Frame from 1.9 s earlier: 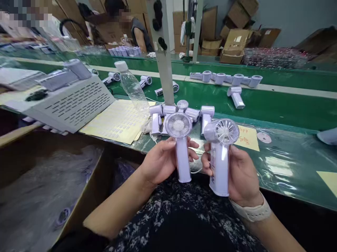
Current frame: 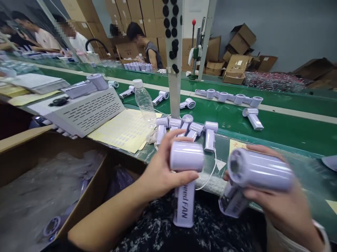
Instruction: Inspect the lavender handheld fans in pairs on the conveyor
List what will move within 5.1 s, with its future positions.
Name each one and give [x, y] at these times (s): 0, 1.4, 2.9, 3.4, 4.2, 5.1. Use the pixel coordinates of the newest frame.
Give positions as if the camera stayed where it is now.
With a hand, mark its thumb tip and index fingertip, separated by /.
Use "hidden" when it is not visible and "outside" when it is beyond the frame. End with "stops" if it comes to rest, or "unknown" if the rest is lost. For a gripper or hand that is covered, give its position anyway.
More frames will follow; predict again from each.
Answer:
lavender handheld fan: [186, 178] [189, 188] hidden hidden hidden hidden
lavender handheld fan: [210, 135] [210, 135] [202, 127] [168, 137] [165, 139] [148, 142]
lavender handheld fan: [253, 118] [253, 118] [267, 119] [180, 141] [182, 134] [166, 134]
white charging cable: [210, 176] [210, 176] [210, 176] [210, 176] [185, 210] [176, 206]
left hand: [199, 171]/[183, 136] [207, 211]/[191, 157] [204, 144]/[201, 127] [161, 134]/[173, 135] [150, 131]/[178, 139] [132, 135]/[166, 147]

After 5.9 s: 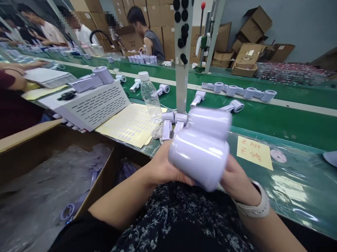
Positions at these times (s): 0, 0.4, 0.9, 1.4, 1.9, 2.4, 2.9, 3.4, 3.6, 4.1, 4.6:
lavender handheld fan: [197, 160] [176, 139] [192, 148] [193, 147] [191, 148] [196, 149] [197, 150] [199, 153] [201, 155] [208, 156] [211, 157]
lavender handheld fan: [210, 125] [235, 148] [232, 153] [229, 156] [229, 156] [232, 159] [234, 160] [235, 161] [236, 160] [238, 166] [242, 170]
white charging cable: [200, 193] [208, 187] stops
left hand: [188, 158]/[190, 129] [184, 151]/[182, 137] [201, 164]/[198, 151] [203, 165]/[199, 147] [200, 163]/[197, 147] [204, 160]/[200, 152] [207, 162]/[203, 151] [209, 172]/[203, 154] [213, 171]/[205, 157] [197, 152]/[198, 148] [210, 153]/[217, 157]
right hand: [208, 159]/[207, 140] [229, 158]/[223, 152] [226, 165]/[220, 159] [227, 167]/[219, 160] [224, 166]/[218, 161] [228, 163]/[221, 159] [232, 166]/[224, 166] [231, 163]/[226, 161] [244, 161]/[228, 161] [244, 167]/[233, 162] [249, 158]/[234, 168]

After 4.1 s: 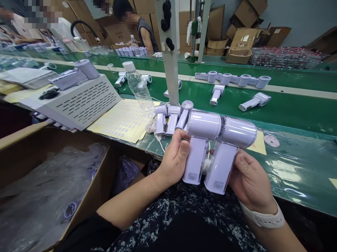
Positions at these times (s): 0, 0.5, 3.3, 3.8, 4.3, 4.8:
lavender handheld fan: [255, 102] [255, 102] [255, 102] [288, 91] [252, 92] [195, 129]
lavender handheld fan: [216, 94] [216, 94] [216, 94] [216, 94] [234, 86] [176, 137]
left hand: [187, 141]/[191, 137] [201, 140]/[209, 145] unknown
right hand: [234, 151]/[224, 148] [240, 142]/[224, 153] [317, 139]/[328, 131] [258, 102]/[263, 101] [237, 103]/[242, 103] [183, 166]/[183, 146]

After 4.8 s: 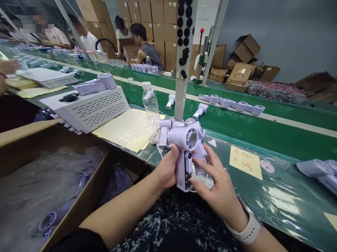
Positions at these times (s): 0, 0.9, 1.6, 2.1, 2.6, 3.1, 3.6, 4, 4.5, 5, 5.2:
lavender handheld fan: [198, 146] [177, 143] [170, 146] [174, 147] [220, 159] [227, 163] [220, 164] [217, 166] [217, 166] [219, 167] [220, 169]
lavender handheld fan: [184, 153] [162, 148] [156, 152] [159, 155] [170, 145] [184, 155] [182, 154] [182, 153] [187, 157] stops
white charging cable: [160, 152] [176, 214] [175, 217] [177, 214] [199, 189] stops
left hand: [176, 143]/[194, 150] [141, 137]/[173, 149] [132, 140]/[165, 151] [136, 151]/[172, 154] [175, 152]/[181, 149] [193, 173]/[193, 156] [190, 173]/[190, 155] [189, 162]/[188, 154] [194, 165]/[192, 157] [193, 166]/[191, 160] [195, 167]/[190, 157]
right hand: [186, 182]/[187, 162] [180, 179]/[182, 191] [184, 180]/[182, 195] [189, 176]/[186, 192] [202, 171]/[201, 158] [218, 174]/[214, 167] [215, 175]/[209, 168] [215, 171]/[210, 168] [216, 172]/[209, 167] [217, 170]/[210, 169] [223, 166]/[210, 168]

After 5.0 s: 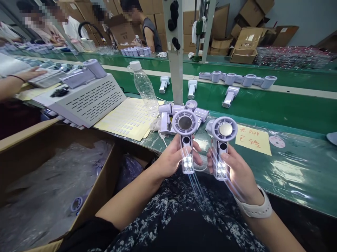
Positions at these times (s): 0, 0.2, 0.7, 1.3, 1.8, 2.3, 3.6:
lavender handheld fan: [222, 146] [224, 148] [238, 149] [229, 156] [238, 153] [228, 154] [285, 155]
lavender handheld fan: [186, 139] [188, 141] [206, 150] [195, 146] [208, 149] [204, 150] [172, 138]
left hand: [193, 147]/[193, 142] [196, 148]/[191, 139] [201, 157]/[196, 144] [195, 143]/[202, 145] [204, 156]/[200, 144] [201, 154]/[194, 148] [185, 162]/[159, 98]
right hand: [221, 149]/[213, 149] [227, 145]/[214, 149] [251, 142]/[223, 143] [231, 143]/[220, 154] [246, 143]/[235, 138] [231, 144]/[223, 141] [265, 171]/[296, 130]

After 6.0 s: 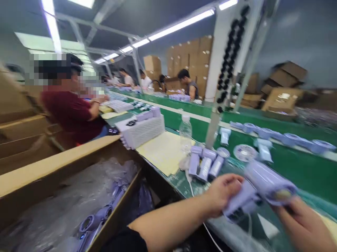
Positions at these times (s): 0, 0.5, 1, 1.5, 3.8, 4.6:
lavender handheld fan: [241, 200] [214, 178] [216, 186] [215, 182] [174, 203] [190, 204]
lavender handheld fan: hidden [223, 180] [225, 186] [227, 175] [190, 207] [218, 220]
white charging cable: [213, 239] [213, 239] outside outside outside outside
light blue handheld fan: [264, 149] [264, 149] [264, 149] [264, 149] [258, 171] [240, 175]
light blue handheld fan: [225, 136] [225, 136] [225, 136] [225, 136] [247, 181] [229, 172]
white wiping cloth: [184, 164] [184, 164] [184, 164] [184, 164] [184, 164] [227, 188]
left hand: [244, 190]/[245, 189] [212, 175]/[219, 179] [214, 183]/[224, 187] [198, 172]/[221, 185] [162, 203]/[183, 222] [178, 189]/[202, 225]

